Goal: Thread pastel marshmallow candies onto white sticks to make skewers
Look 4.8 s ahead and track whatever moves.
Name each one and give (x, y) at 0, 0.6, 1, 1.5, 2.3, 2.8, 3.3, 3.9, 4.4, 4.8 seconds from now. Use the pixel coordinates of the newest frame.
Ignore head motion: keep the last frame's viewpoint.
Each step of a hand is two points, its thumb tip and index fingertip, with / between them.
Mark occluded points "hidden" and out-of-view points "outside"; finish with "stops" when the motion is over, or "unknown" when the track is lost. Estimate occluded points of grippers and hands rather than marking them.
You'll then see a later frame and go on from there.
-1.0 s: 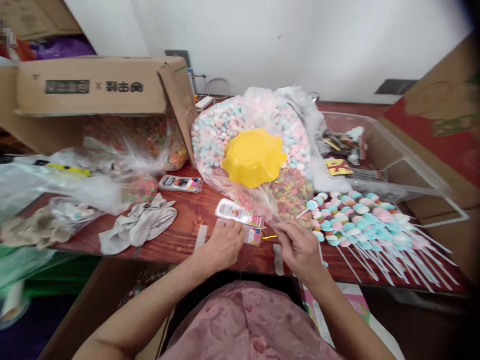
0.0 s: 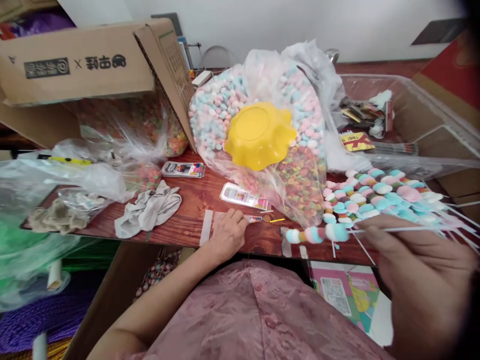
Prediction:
pastel marshmallow skewer: (321, 200) (296, 239) (284, 237) (307, 226) (272, 223) (270, 229) (268, 231) (262, 232) (261, 226) (252, 232)
clear printed candy wrapper: (253, 219) (250, 219) (250, 221) (249, 221) (250, 223) (256, 232) (256, 234) (259, 233) (259, 227) (247, 236)
left hand: (241, 225)/(245, 227) (239, 225)/(244, 224) (241, 225)/(243, 227) (239, 224)/(240, 228) (245, 229)/(247, 222) (274, 247)/(260, 239) (278, 250)/(265, 237) (275, 263)/(269, 231) (283, 243)/(271, 234) (261, 219)/(261, 220)

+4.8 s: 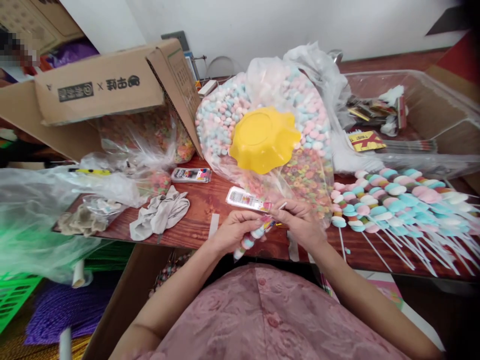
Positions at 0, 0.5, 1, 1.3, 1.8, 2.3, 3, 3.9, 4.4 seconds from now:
pastel marshmallow skewer: (255, 235) (261, 228) (273, 242) (270, 242) (255, 257) (272, 216) (241, 235) (261, 241) (263, 248)
clear printed candy wrapper: (251, 239) (258, 234) (274, 249) (269, 250) (251, 261) (246, 251) (240, 239) (257, 247) (259, 254)
gold twist tie: (278, 225) (278, 225) (278, 225) (278, 225) (278, 225) (278, 225) (278, 225) (274, 225) (270, 220)
left hand: (264, 222)/(265, 224) (268, 212)/(271, 212) (274, 225)/(279, 232) (276, 228)/(277, 233) (275, 242)/(270, 253) (274, 233)/(274, 233) (250, 219)/(248, 221) (271, 227)/(271, 226) (276, 233)/(275, 238)
right hand: (269, 211)/(270, 216) (269, 219)/(268, 222) (278, 223)/(271, 223) (274, 215)/(271, 219) (280, 235)/(275, 238) (282, 230)/(287, 237) (301, 232)/(297, 235) (285, 223)/(287, 229) (277, 235)/(281, 230)

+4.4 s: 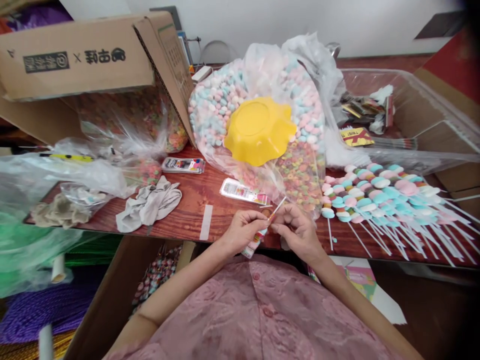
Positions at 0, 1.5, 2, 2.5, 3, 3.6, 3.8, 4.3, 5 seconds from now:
pastel marshmallow skewer: (258, 237) (257, 235) (262, 240) (246, 262) (231, 261) (216, 261) (212, 261) hidden hidden
clear printed candy wrapper: (253, 243) (254, 240) (258, 244) (238, 261) (227, 261) (215, 261) (212, 261) hidden hidden
gold twist tie: (266, 209) (260, 213) (269, 228) (269, 254) hidden hidden hidden hidden hidden
left hand: (271, 223)/(270, 227) (268, 220)/(264, 230) (274, 240)/(267, 246) (269, 275)/(267, 269) (263, 236)/(262, 241) (241, 234)/(247, 211) (206, 248)/(216, 230) (181, 248)/(190, 241) (247, 198)/(244, 203)
right hand: (272, 225)/(276, 220) (270, 229)/(272, 230) (280, 237)/(278, 245) (276, 269)/(269, 271) (275, 223)/(273, 232) unknown

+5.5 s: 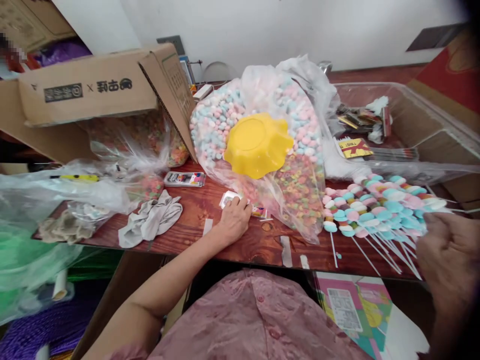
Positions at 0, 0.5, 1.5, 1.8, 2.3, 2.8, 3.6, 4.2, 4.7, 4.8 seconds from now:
pastel marshmallow skewer: (369, 225) (317, 232) (290, 239) (280, 240) (278, 248) (279, 238) (273, 246) (269, 245) (271, 239) (271, 240)
clear printed candy wrapper: (241, 204) (247, 219) (260, 240) (258, 241) (259, 255) (261, 246) (261, 252) (250, 253) (249, 242) (250, 242)
left hand: (245, 212)/(249, 210) (239, 224)/(242, 223) (254, 241)/(252, 243) (258, 249)/(257, 243) (281, 282)/(266, 259) (275, 261)/(267, 248) (285, 280)/(273, 252) (264, 280)/(266, 219) (263, 253)/(253, 248) (263, 250)/(252, 246)

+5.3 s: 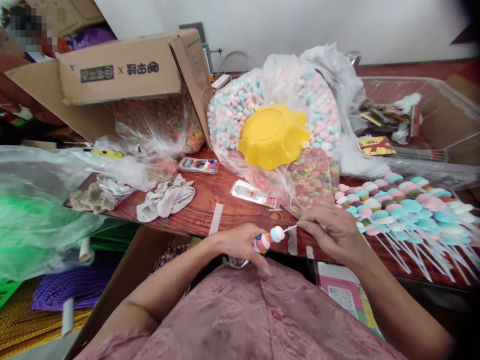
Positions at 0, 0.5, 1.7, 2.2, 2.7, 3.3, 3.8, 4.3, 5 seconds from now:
pastel marshmallow skewer: (269, 238) (263, 242) (266, 229) (266, 236) (267, 233) (262, 237) (265, 238) (265, 221) (258, 219)
clear printed candy wrapper: (252, 250) (240, 255) (259, 235) (262, 239) (261, 239) (249, 248) (260, 242) (262, 227) (255, 225)
left hand: (274, 280)/(259, 253) (275, 269)/(266, 248) (270, 260)/(257, 243) (279, 266)/(264, 248) (268, 270)/(255, 244) (282, 250)/(276, 240) (276, 226)/(271, 234) (269, 207)/(270, 213) (272, 202)/(265, 213)
right hand: (303, 220)/(303, 229) (286, 232)/(288, 242) (289, 211)/(291, 221) (283, 219)/(287, 229) (287, 213)/(291, 223) (277, 226)/(279, 237) (277, 220)/(281, 230) (273, 213)/(271, 217) (278, 201)/(274, 203)

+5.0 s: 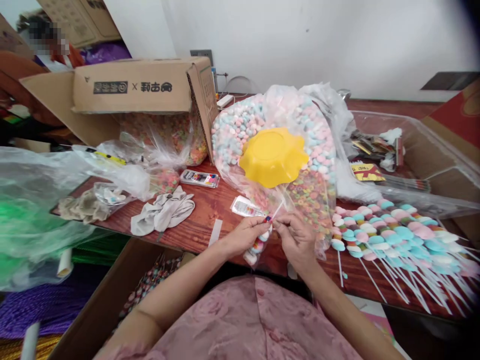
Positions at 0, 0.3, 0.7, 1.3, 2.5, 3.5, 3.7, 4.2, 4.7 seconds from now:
pastel marshmallow skewer: (260, 241) (254, 248) (252, 261) (248, 282) (260, 256) (275, 243) (281, 244) (279, 250) (237, 283)
clear printed candy wrapper: (257, 247) (248, 250) (246, 262) (242, 281) (254, 265) hidden hidden hidden (229, 281)
gold twist tie: hidden hidden hidden hidden (265, 239) (273, 238) (276, 237) (275, 245) (260, 275)
left hand: (275, 225)/(267, 235) (279, 243)/(270, 248) (269, 256)/(266, 262) (275, 281)/(270, 286) (271, 245)/(271, 251) (278, 245)/(277, 255) (281, 248)/(278, 260) (274, 253)/(263, 264) (257, 296)/(253, 292)
right hand: (280, 223)/(276, 225) (283, 237)/(268, 236) (275, 253)/(277, 266) (281, 273)/(276, 278) (278, 243)/(267, 239) (277, 250)/(277, 252) (277, 248)/(278, 248) (276, 252)/(275, 260) (269, 296)/(257, 295)

